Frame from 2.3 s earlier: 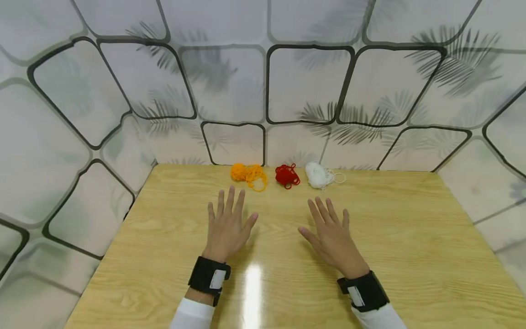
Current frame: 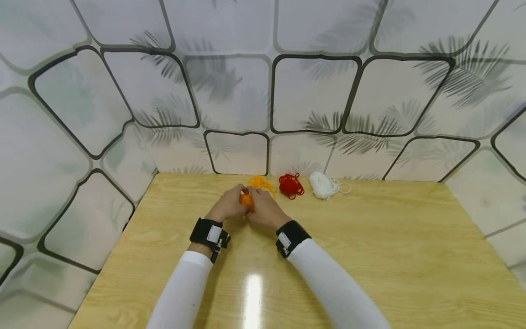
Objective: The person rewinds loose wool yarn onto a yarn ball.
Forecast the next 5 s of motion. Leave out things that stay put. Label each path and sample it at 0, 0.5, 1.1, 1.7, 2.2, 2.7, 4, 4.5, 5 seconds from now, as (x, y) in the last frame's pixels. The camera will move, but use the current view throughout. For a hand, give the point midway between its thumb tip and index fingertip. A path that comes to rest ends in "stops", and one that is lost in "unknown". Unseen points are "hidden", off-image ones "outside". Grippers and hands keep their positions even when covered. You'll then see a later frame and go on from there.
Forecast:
orange yarn ball with loose tail: (246, 199) (252, 216) (253, 223) (270, 234) (281, 234) (279, 234) (276, 223) (280, 206) (270, 205)
left hand: (249, 201) (255, 219) (256, 225) (274, 235) (284, 234) (279, 227) (282, 222) (288, 202) (281, 198)
right hand: (246, 201) (257, 220) (256, 209) (281, 243) (306, 253) (301, 238) (275, 224) (280, 211) (285, 217)

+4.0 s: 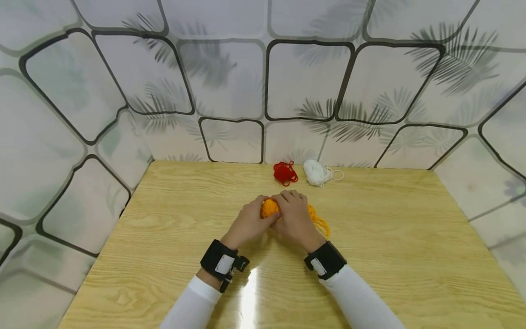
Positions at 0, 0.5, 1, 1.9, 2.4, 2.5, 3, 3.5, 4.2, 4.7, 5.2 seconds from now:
orange yarn ball with loose tail: (270, 209) (274, 192) (263, 191) (236, 184) (231, 184) (231, 184) (239, 189) (244, 209) (230, 216) (228, 216) hidden
left hand: (276, 208) (281, 188) (274, 184) (239, 175) (234, 174) (234, 174) (242, 180) (249, 200) (231, 206) (228, 205) (246, 200)
right hand: (269, 210) (273, 196) (278, 202) (326, 185) (361, 183) (368, 181) (331, 185) (271, 209) (272, 227) (273, 226) (292, 211)

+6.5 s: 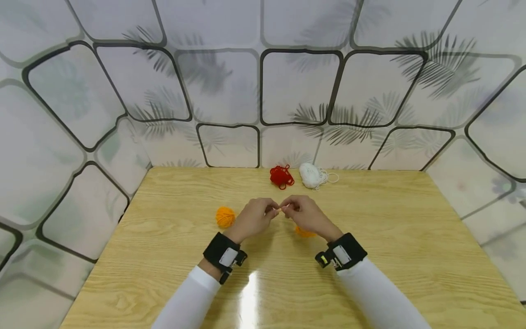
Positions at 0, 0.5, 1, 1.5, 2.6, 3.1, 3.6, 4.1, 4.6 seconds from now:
left hand: (278, 212) (271, 200) (241, 185) (208, 177) (177, 173) (169, 174) (159, 174) (180, 161) (243, 163)
right hand: (281, 210) (291, 204) (327, 191) (358, 188) (410, 178) (427, 179) (452, 181) (448, 168) (370, 166)

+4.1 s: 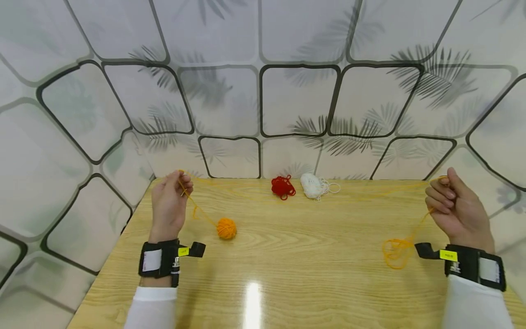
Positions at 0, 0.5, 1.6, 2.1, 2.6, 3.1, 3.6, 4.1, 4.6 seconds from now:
left hand: (182, 171) (242, 173) (293, 203) (270, 188) (229, 177) (206, 174) (193, 176) (222, 181) (240, 185)
right hand: (447, 177) (368, 176) (290, 198) (316, 190) (357, 185) (409, 180) (448, 184) (393, 181) (352, 186)

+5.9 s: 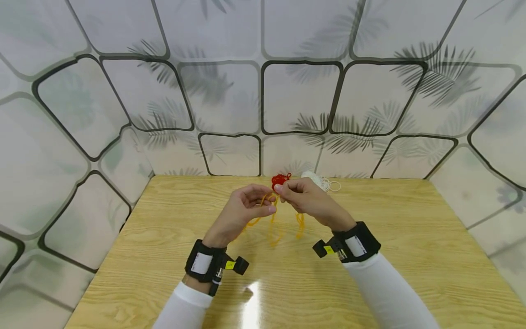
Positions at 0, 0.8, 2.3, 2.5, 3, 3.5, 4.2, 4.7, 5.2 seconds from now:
left hand: (273, 201) (268, 198) (205, 172) (203, 172) (238, 178) (273, 187) (258, 205) (256, 212) (255, 207)
right hand: (280, 195) (286, 193) (399, 197) (397, 200) (383, 192) (389, 180) (374, 207) (373, 220) (369, 215)

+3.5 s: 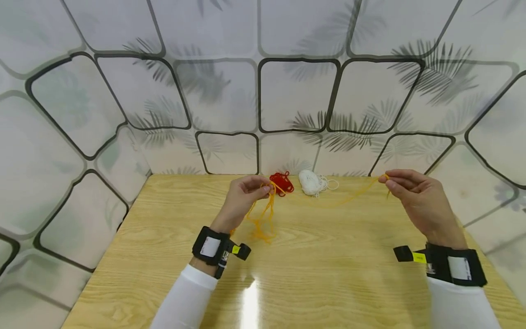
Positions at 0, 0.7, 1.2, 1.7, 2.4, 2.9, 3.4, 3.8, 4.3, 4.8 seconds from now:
orange yarn ball with loose tail: (224, 224) (224, 224) (224, 224) (224, 224) (224, 224) (224, 224) (224, 224) (226, 225) (227, 224) (238, 208)
left hand: (270, 186) (256, 204) (254, 211) (253, 206) (250, 216) (259, 224) (236, 210) (228, 210) (229, 216) (242, 199)
right hand: (386, 178) (372, 205) (370, 219) (366, 213) (304, 221) (287, 231) (268, 221) (241, 227) (230, 226) (241, 207)

